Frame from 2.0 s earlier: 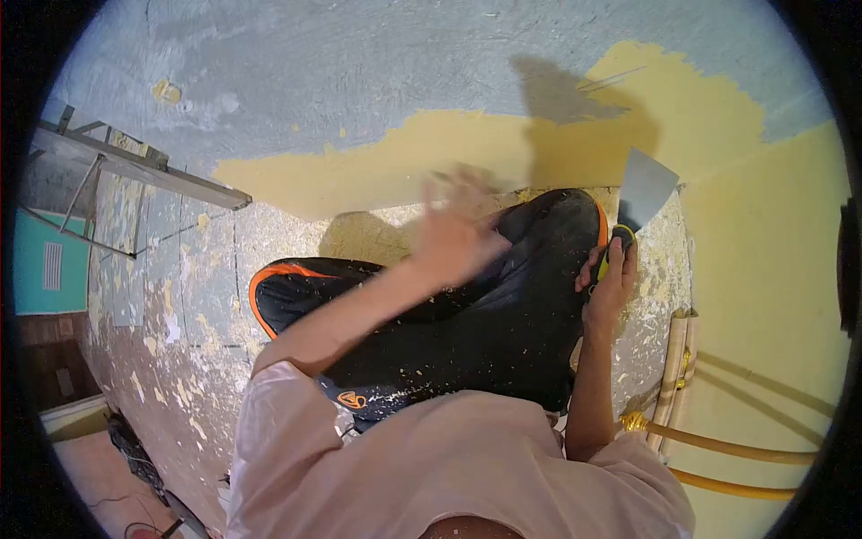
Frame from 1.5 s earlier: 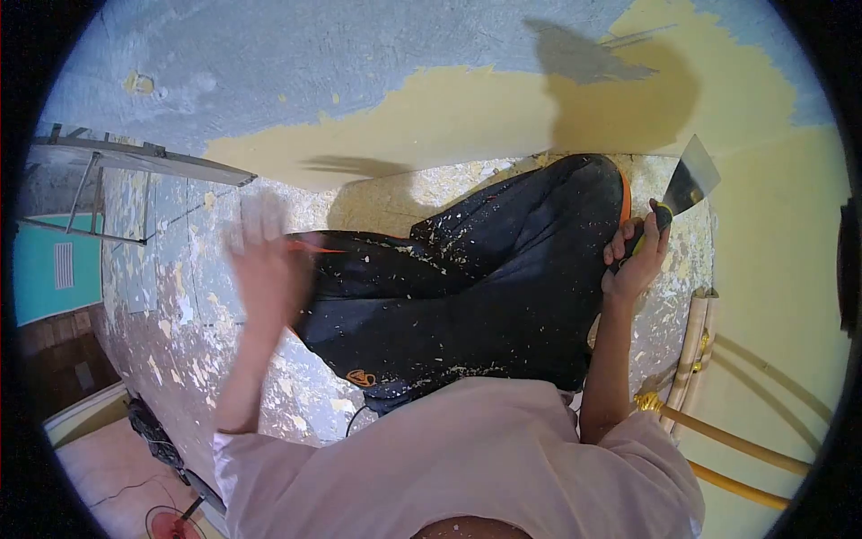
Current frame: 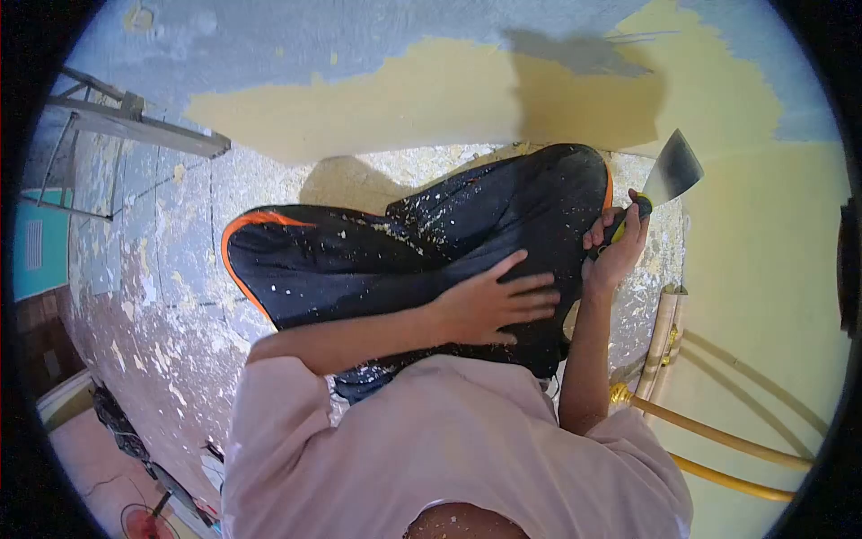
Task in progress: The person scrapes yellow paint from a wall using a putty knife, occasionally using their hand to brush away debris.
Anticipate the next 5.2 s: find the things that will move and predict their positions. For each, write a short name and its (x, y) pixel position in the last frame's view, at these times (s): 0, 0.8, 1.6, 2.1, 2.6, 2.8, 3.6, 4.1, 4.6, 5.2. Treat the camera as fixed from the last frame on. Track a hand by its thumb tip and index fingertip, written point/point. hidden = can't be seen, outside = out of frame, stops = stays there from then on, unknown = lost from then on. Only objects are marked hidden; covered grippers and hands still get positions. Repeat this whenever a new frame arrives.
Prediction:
putty knife with black and yellow handle: (649, 198) (633, 179) (359, 143) (345, 140) (379, 141) (377, 137) (371, 144) (369, 139) (361, 150) (381, 154)
left hand: (515, 339)/(552, 307) (303, 248)/(283, 223) (323, 123)/(371, 110) (310, 114)/(352, 110) (335, 105)/(371, 102) (333, 101)/(369, 103) (332, 104)/(365, 111) (326, 105)/(369, 100) (306, 107)/(355, 111) (327, 108)/(369, 116)
right hand: (637, 208)/(631, 191) (634, 202)/(606, 192) (391, 157)/(381, 137) (369, 160)/(363, 140) (403, 161)/(396, 143) (404, 163)/(395, 142) (400, 172)/(395, 154) (390, 162)/(384, 143) (379, 175)/(373, 154) (392, 173)/(386, 153)

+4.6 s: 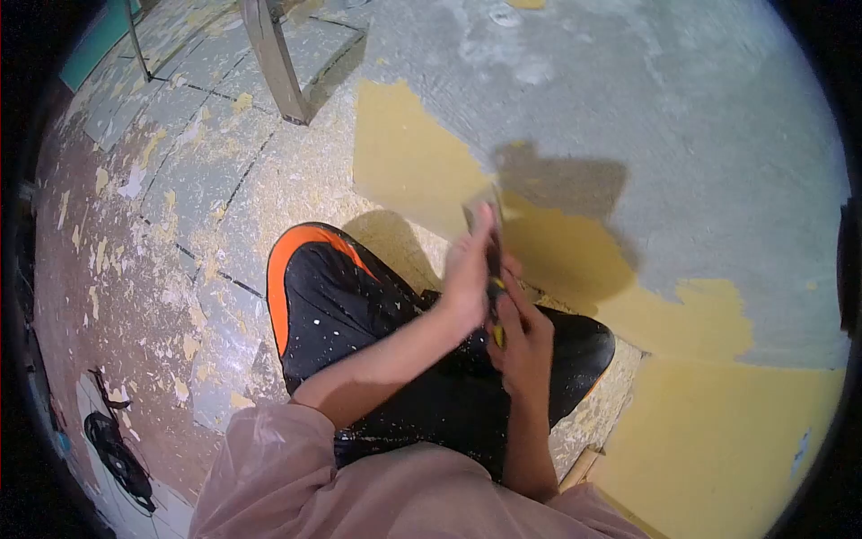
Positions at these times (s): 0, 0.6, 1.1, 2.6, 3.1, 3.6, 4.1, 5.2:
putty knife with black and yellow handle: (493, 264) (504, 277) (503, 278) (508, 249) (510, 265) (499, 228) (493, 252) (449, 220)
left hand: (475, 192)/(503, 225) (489, 207)/(510, 238) (485, 216)/(506, 238) (515, 219)/(528, 226) (502, 208)/(521, 232) (491, 175)/(513, 197) (479, 202)/(499, 225) (433, 172)/(465, 194)
right hand: (499, 296)/(495, 270) (507, 299)/(502, 275) (505, 305)/(501, 281) (523, 290)/(517, 265) (515, 297)/(514, 274) (515, 272)/(506, 247) (500, 284)/(499, 258) (465, 258)/(463, 233)

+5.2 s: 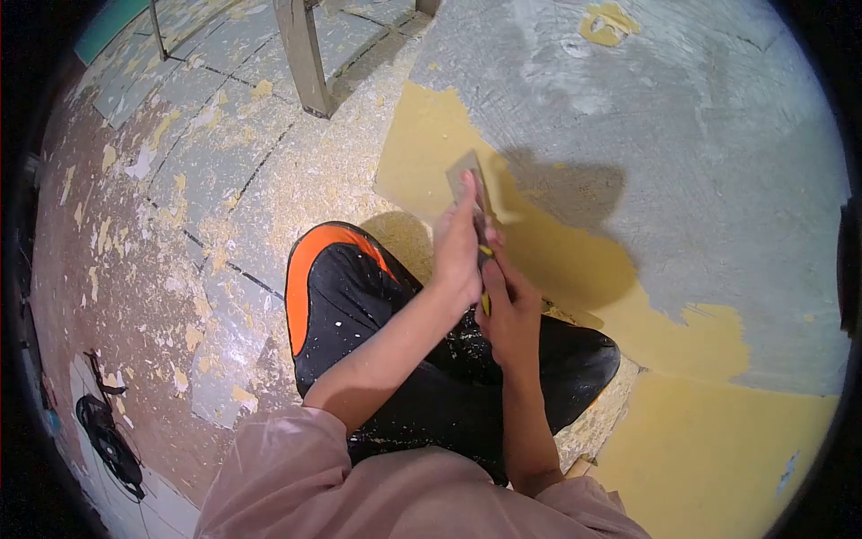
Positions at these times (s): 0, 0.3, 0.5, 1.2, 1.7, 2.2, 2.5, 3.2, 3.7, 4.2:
putty knife with black and yellow handle: (481, 232) (517, 269) (507, 265) (531, 303) (504, 265) (497, 258) (478, 233) (499, 251) (490, 244) (457, 219)
left hand: (470, 183)/(498, 207) (508, 216)/(520, 241) (501, 208)/(511, 243) (517, 243)/(534, 267) (490, 209)/(512, 235) (482, 201)/(502, 229) (458, 179)/(476, 199) (485, 203)/(500, 219) (471, 189)/(481, 198) (436, 164)/(448, 180)
right hand: (494, 271)/(492, 245) (520, 308)/(519, 286) (513, 300)/(511, 278) (530, 330)/(527, 308) (510, 297)/(508, 273) (503, 292)/(499, 268) (491, 273)/(491, 247) (513, 283)/(506, 263) (499, 285)/(497, 259) (468, 260)/(464, 232)

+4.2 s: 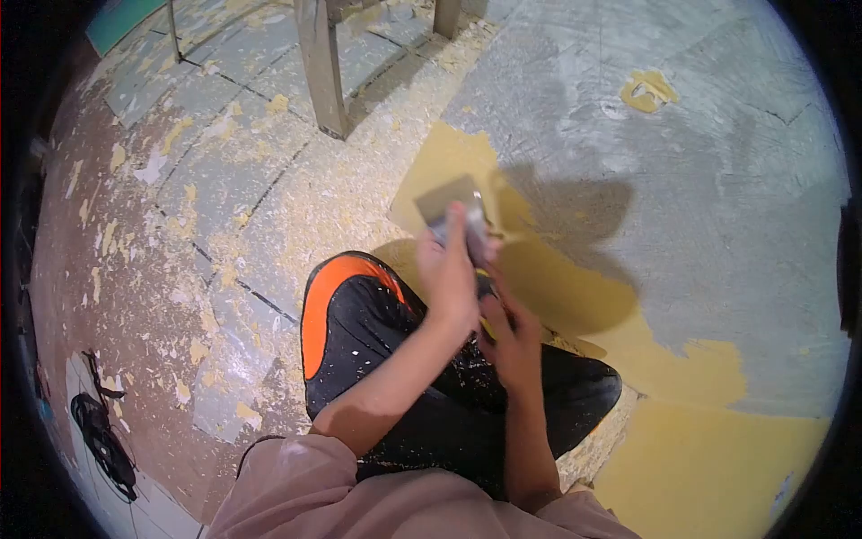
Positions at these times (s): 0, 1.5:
putty knife with black and yellow handle: (478, 260) (516, 288)
left hand: (461, 206)/(471, 220) (509, 230)/(519, 257)
right hand: (487, 300)/(483, 271) (522, 331)/(520, 303)

